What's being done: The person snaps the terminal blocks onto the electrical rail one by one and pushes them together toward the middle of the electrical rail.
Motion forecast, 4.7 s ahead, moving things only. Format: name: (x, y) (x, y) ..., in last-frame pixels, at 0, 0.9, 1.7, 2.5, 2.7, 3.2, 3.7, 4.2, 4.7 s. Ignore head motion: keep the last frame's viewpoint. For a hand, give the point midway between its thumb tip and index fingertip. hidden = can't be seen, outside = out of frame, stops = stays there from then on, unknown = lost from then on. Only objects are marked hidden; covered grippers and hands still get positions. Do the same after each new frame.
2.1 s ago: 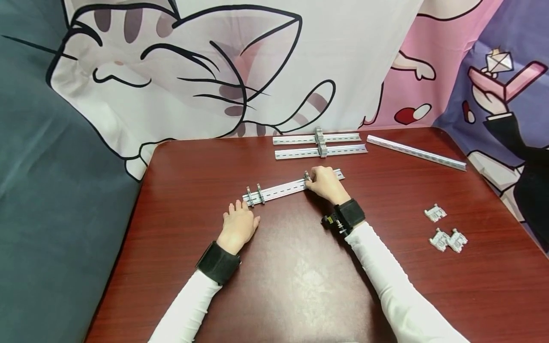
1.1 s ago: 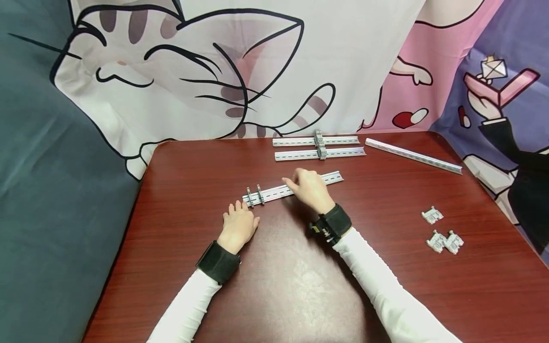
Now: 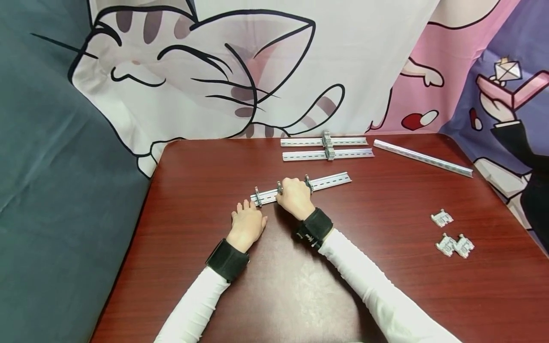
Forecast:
gray terminal block: (280, 190) (303, 183) stops
gray terminal block: (258, 197) (258, 197) (258, 197) (258, 197) (258, 193) (261, 193) (273, 190) (285, 188) (296, 185)
right hand: (276, 195) (300, 189) (304, 187) (253, 200) (254, 200) (257, 199) (269, 196) (282, 193) (296, 191)

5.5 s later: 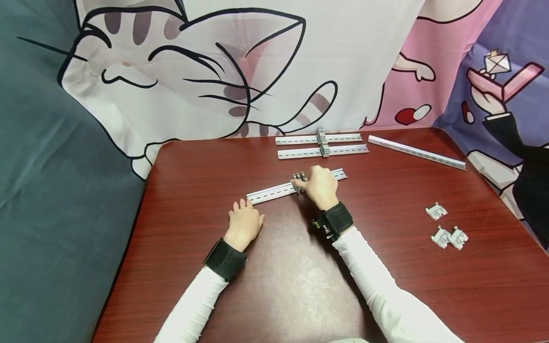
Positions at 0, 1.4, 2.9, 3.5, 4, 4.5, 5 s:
slotted metal rail: (296, 187) (323, 179) (329, 166) stops
slotted metal rail: (417, 152) (417, 152) (417, 152) (417, 152) (418, 152) (424, 156) (430, 165)
gray terminal block: (304, 177) (326, 172) (331, 160) (333, 164) stops
gray terminal block: (299, 178) (324, 172) (330, 160) (331, 164) stops
gray terminal block: (296, 182) (321, 172) (327, 160) stops
left hand: (250, 209) (205, 251) unknown
right hand: (294, 183) (319, 180) (323, 166) (356, 156) (374, 141) (380, 149) (385, 162)

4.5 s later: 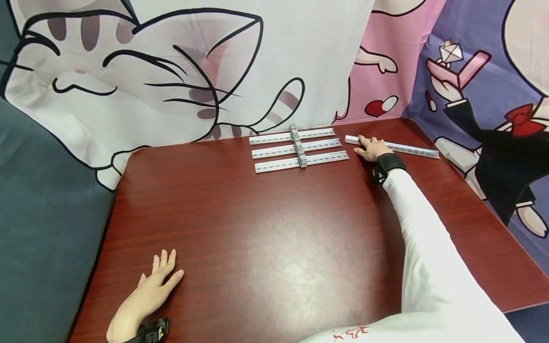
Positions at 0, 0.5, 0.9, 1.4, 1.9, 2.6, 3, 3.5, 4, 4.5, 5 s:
slotted metal rail: (392, 147) (397, 156) (398, 161) (389, 170) (364, 177) (328, 186) (314, 190) (306, 193) stops
gray terminal block: (406, 198) (406, 198) (406, 198) (406, 198) (406, 198) (406, 198) (406, 198) (406, 198) (406, 198) (403, 192) (329, 179)
left hand: (174, 259) (172, 251) (172, 250) (174, 251) (174, 252) (180, 252) (212, 240) (251, 216) (253, 215) stops
right hand: (351, 143) (356, 155) (356, 163) (349, 174) (323, 185) (286, 197) (271, 201) (277, 194) (402, 196) (396, 194) (323, 181)

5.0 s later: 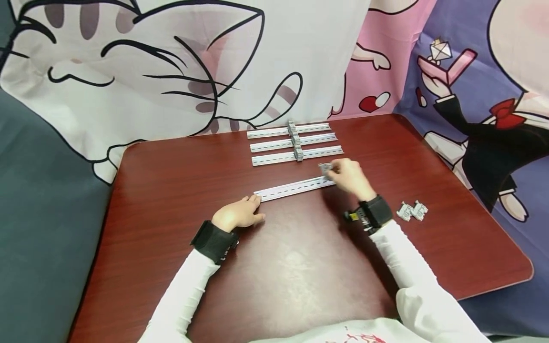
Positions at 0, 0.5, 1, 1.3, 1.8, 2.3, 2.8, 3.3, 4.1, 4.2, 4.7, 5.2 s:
gray terminal block: (327, 171) (265, 193) (261, 191) (261, 189) (264, 192) stops
gray terminal block: (419, 211) (419, 211) (419, 211) (419, 211) (419, 211) (419, 211) (409, 208) (351, 184) (282, 189) (279, 191) stops
right hand: (321, 174) (263, 193) (257, 192) (255, 192) (290, 180) (413, 199) (403, 206) (344, 181) (275, 190) (275, 192) (270, 195) (270, 191)

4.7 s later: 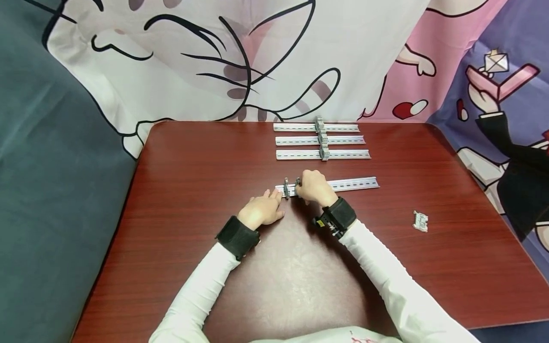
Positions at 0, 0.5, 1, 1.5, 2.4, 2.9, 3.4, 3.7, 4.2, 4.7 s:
gray terminal block: (420, 221) (420, 221) (420, 221) (420, 221) (408, 210) (377, 197) (332, 183) (339, 185) stops
right hand: (294, 192) (293, 188) (336, 188) (423, 218) (399, 216) (369, 199) (329, 181) (336, 182) stops

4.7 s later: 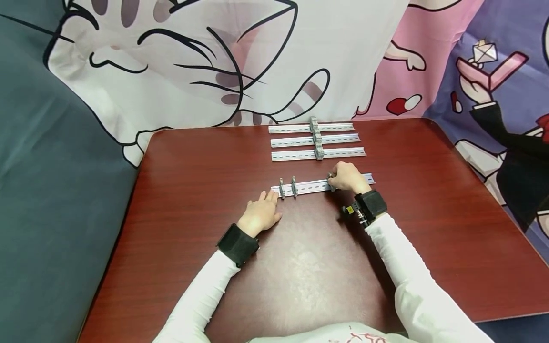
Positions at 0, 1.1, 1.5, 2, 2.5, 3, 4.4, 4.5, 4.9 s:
gray terminal block: (294, 187) (294, 187) (294, 187) (293, 184) (295, 183) (311, 181) (324, 180) stops
right hand: (327, 183) (322, 182) (295, 185) (288, 189) (291, 189) (308, 186) (321, 185) stops

